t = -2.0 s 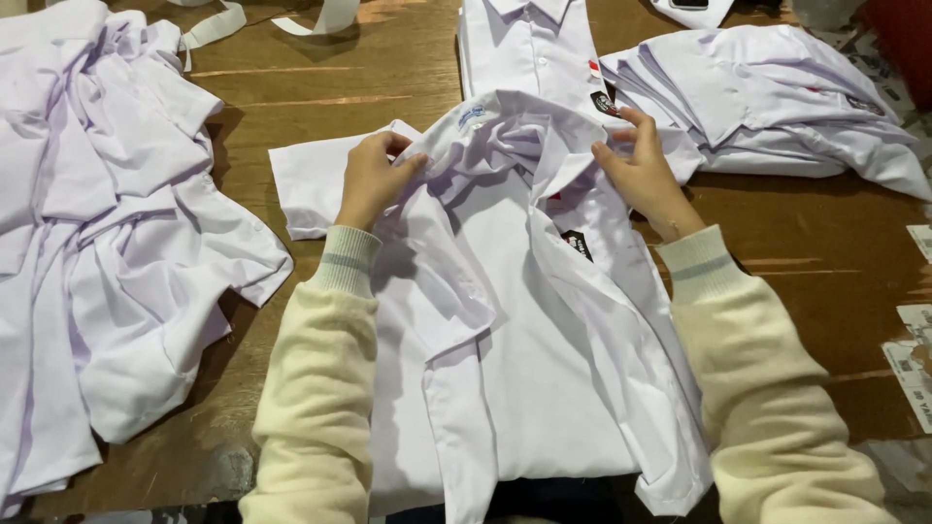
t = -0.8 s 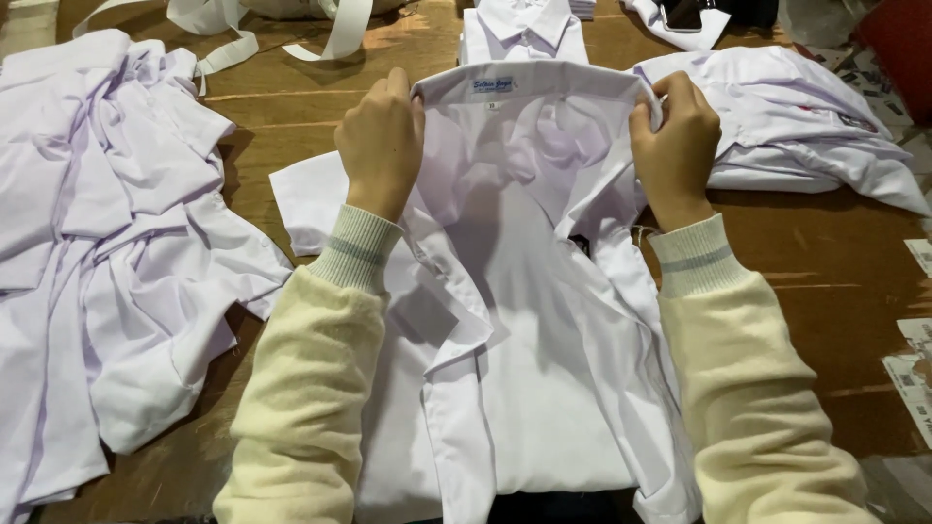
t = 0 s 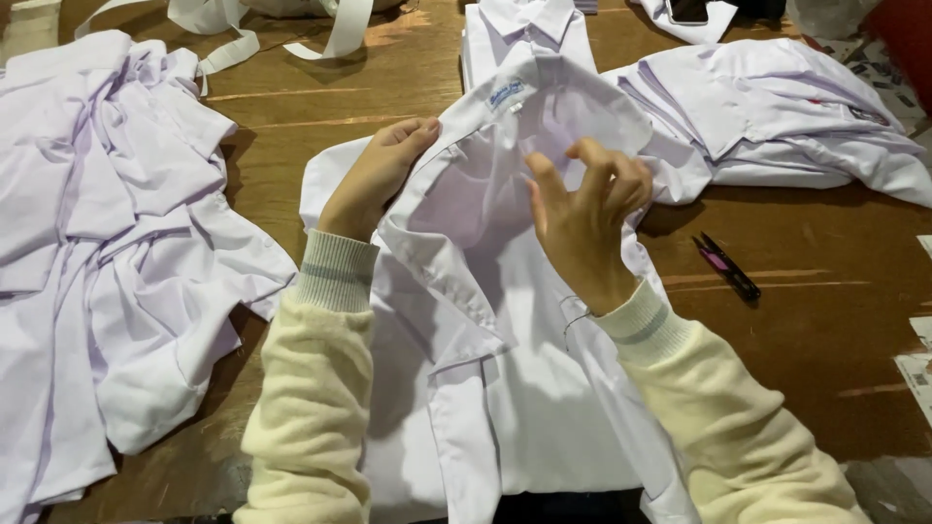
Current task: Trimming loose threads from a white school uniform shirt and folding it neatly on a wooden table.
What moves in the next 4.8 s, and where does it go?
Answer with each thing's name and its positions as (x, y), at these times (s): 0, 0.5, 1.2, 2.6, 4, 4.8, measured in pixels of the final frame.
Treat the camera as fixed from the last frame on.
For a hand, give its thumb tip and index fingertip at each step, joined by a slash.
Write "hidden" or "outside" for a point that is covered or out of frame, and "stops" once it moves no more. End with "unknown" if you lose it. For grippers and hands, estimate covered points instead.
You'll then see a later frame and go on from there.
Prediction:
white short-sleeved uniform shirt: (510, 284) (514, 290) (513, 298) (525, 301) (508, 298) (509, 298)
black and purple thread snips: (727, 266) (727, 266) (727, 266) (625, 243) (478, 221) (487, 221)
left hand: (438, 126)/(451, 136) (440, 144)/(448, 153) (468, 209)/(458, 226) (466, 230)/(461, 233) (463, 238)/(461, 238) (462, 240)/(461, 240)
right hand: (533, 180)/(537, 172) (465, 198)/(461, 193) (469, 239)/(468, 239) (615, 249)/(616, 219) (469, 224)/(475, 222) (478, 228)/(484, 228)

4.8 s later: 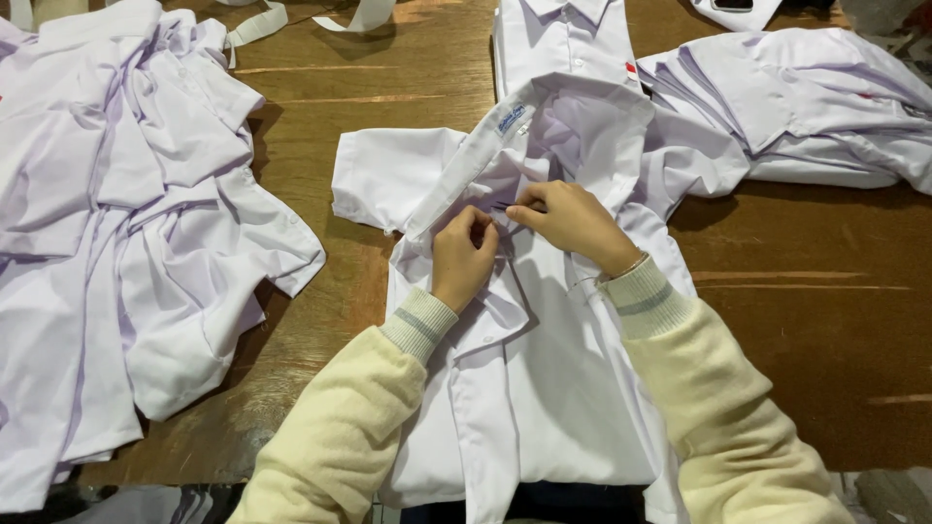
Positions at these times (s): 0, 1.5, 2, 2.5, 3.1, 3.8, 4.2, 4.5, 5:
white short-sleeved uniform shirt: (536, 288) (536, 295) (536, 295) (543, 289) (544, 290) (544, 280) (552, 258) (555, 274) (558, 281)
black and purple thread snips: (521, 208) (598, 185) (615, 171) (641, 131) (655, 119) (720, 89) (729, 48) (696, 100) (737, 267)
right hand: (510, 215)/(515, 215) (570, 186)/(572, 183) (590, 175)/(590, 170) (618, 145)/(624, 141) (609, 140)/(643, 105) (687, 92)/(695, 112) (703, 51)/(717, 52) (662, 105)/(681, 88) (715, 264)/(728, 242)

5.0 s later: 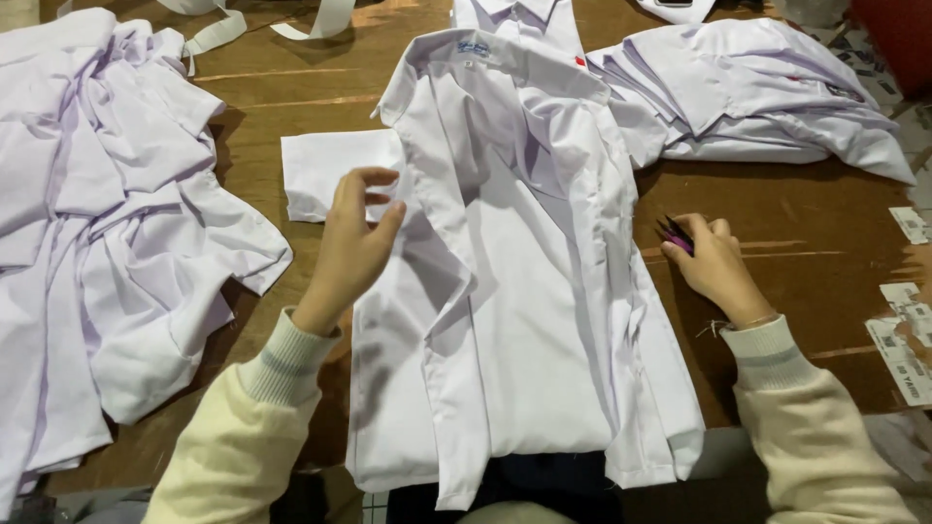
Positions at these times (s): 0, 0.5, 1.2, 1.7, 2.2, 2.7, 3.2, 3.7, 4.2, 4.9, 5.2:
left hand: (400, 206)/(392, 176) (426, 310)/(431, 290) (361, 366)/(330, 394) (336, 413)/(320, 437) (368, 412)/(345, 438) (354, 437)/(333, 408) (378, 350)/(374, 334) (501, 243)/(504, 240) (446, 184)/(446, 143) (433, 151)/(407, 112) (420, 150)/(419, 111)
right hand: (668, 243)/(679, 221) (663, 249)/(671, 226) (673, 280)/(687, 284) (691, 357)/(709, 380) (681, 375)/(697, 336) (683, 387)/(686, 357) (713, 342)/(728, 313) (668, 227)/(682, 203) (668, 266)/(691, 252) (610, 174)/(622, 169) (519, 227)/(502, 199)

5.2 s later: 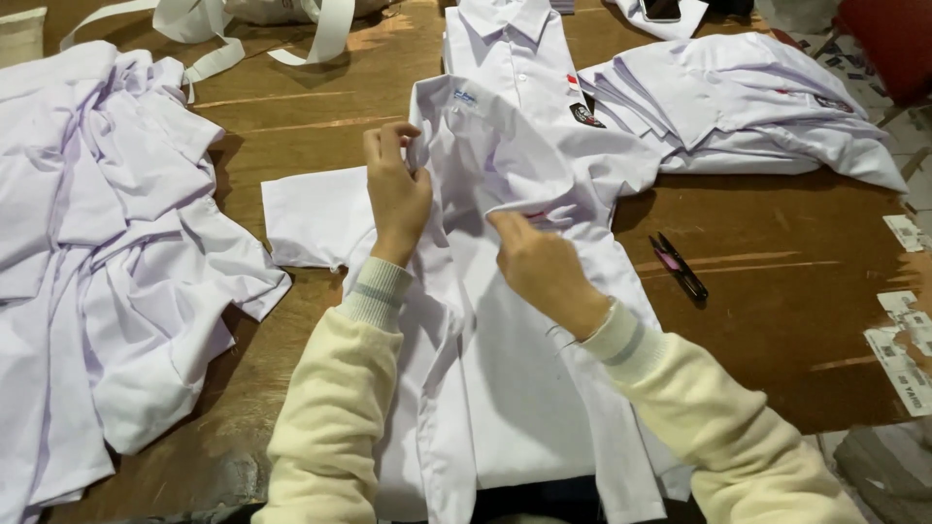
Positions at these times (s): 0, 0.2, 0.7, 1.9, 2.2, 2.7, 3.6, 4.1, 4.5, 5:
left hand: (416, 174)/(414, 136) (460, 191)/(454, 155) (494, 171)/(514, 149) (465, 125)/(467, 97) (493, 133)/(490, 90) (477, 171)/(468, 142) (467, 174)/(473, 180) (498, 220)/(502, 209) (516, 274)/(499, 216) (517, 242)/(519, 225)
right hand: (515, 247)/(497, 219) (474, 285)/(475, 259) (641, 160)/(666, 144) (720, 126)/(744, 92) (704, 143)/(709, 113) (645, 161)/(650, 159) (523, 519)/(502, 458) (507, 449)/(513, 385) (504, 484)/(483, 419) (661, 275)/(676, 241)

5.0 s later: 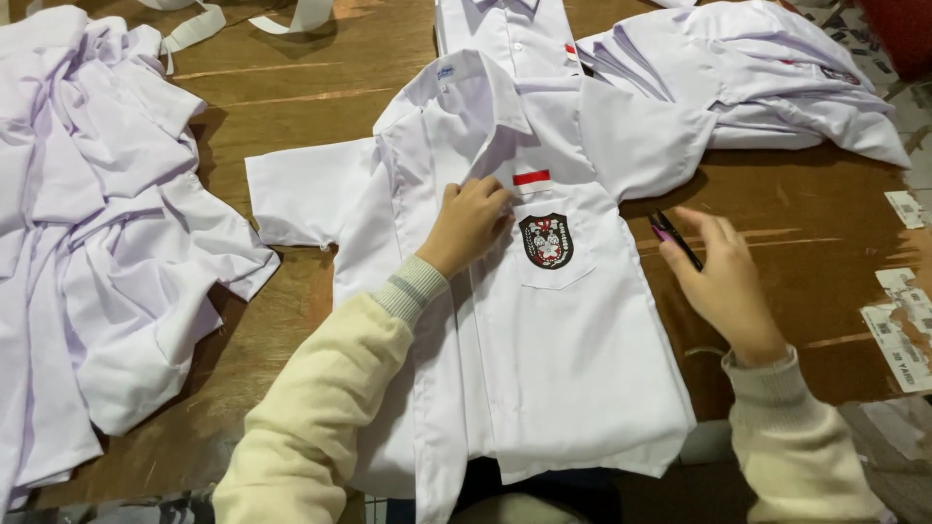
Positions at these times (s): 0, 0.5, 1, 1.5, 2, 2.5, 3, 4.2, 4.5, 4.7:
black and purple thread snips: (674, 240) (678, 229) (576, 192) (548, 198) (549, 199) (552, 194) (552, 195) (553, 193) (590, 166) (590, 166)
left hand: (511, 219)/(513, 201) (516, 212)/(509, 207) (515, 199)/(508, 201) (519, 213)/(512, 203) (517, 204)/(508, 204) (513, 193)/(510, 198) (510, 204)/(505, 205) (513, 199)/(509, 201) (513, 178)/(515, 175) (505, 150)/(511, 144)
right hand: (658, 251)/(673, 217) (676, 237)/(690, 231) (568, 198)/(572, 189) (530, 205)/(537, 185) (533, 204)/(541, 186) (539, 197)/(545, 188) (538, 197)/(543, 189) (540, 197)/(546, 188) (583, 168)/(573, 171) (585, 168)/(574, 174)

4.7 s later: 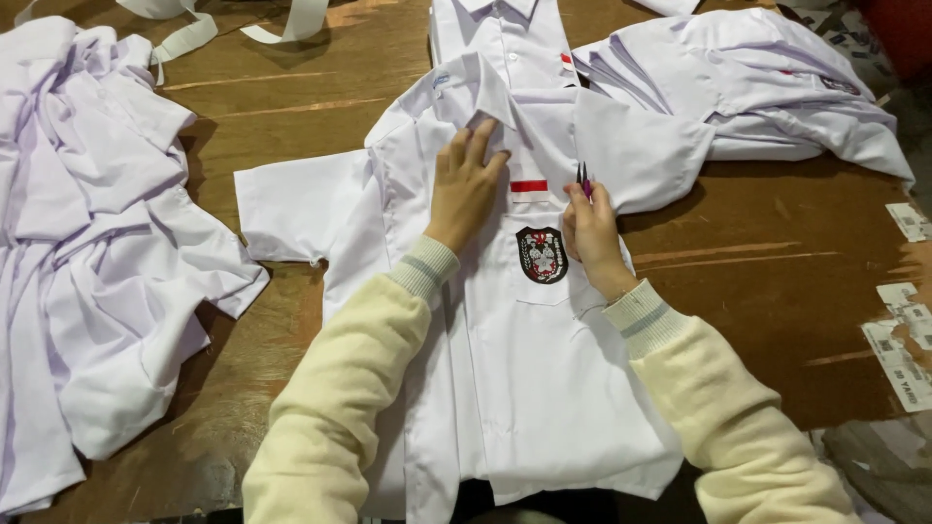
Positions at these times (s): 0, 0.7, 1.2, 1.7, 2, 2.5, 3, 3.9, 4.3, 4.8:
black and purple thread snips: (584, 182) (576, 185) (581, 185) (582, 183) (584, 185) (738, 163) (764, 165) (759, 139) (689, 227) (657, 259)
left hand: (497, 165)/(503, 160) (494, 186)/(504, 182) (494, 202)/(478, 156) (498, 139)/(472, 121) (447, 136)/(441, 134) (448, 136)/(449, 140) (447, 133)/(447, 136) (489, 112)/(483, 94) (447, 176)/(445, 169) (411, 252)/(389, 262)
right hand: (578, 184)/(568, 189) (572, 189)/(562, 194) (574, 187)/(565, 191) (576, 185)/(567, 190) (575, 184)/(571, 191) (703, 156)/(733, 165) (726, 149)/(750, 160) (722, 141)/(752, 138) (657, 232)/(682, 223) (633, 285)/(654, 262)

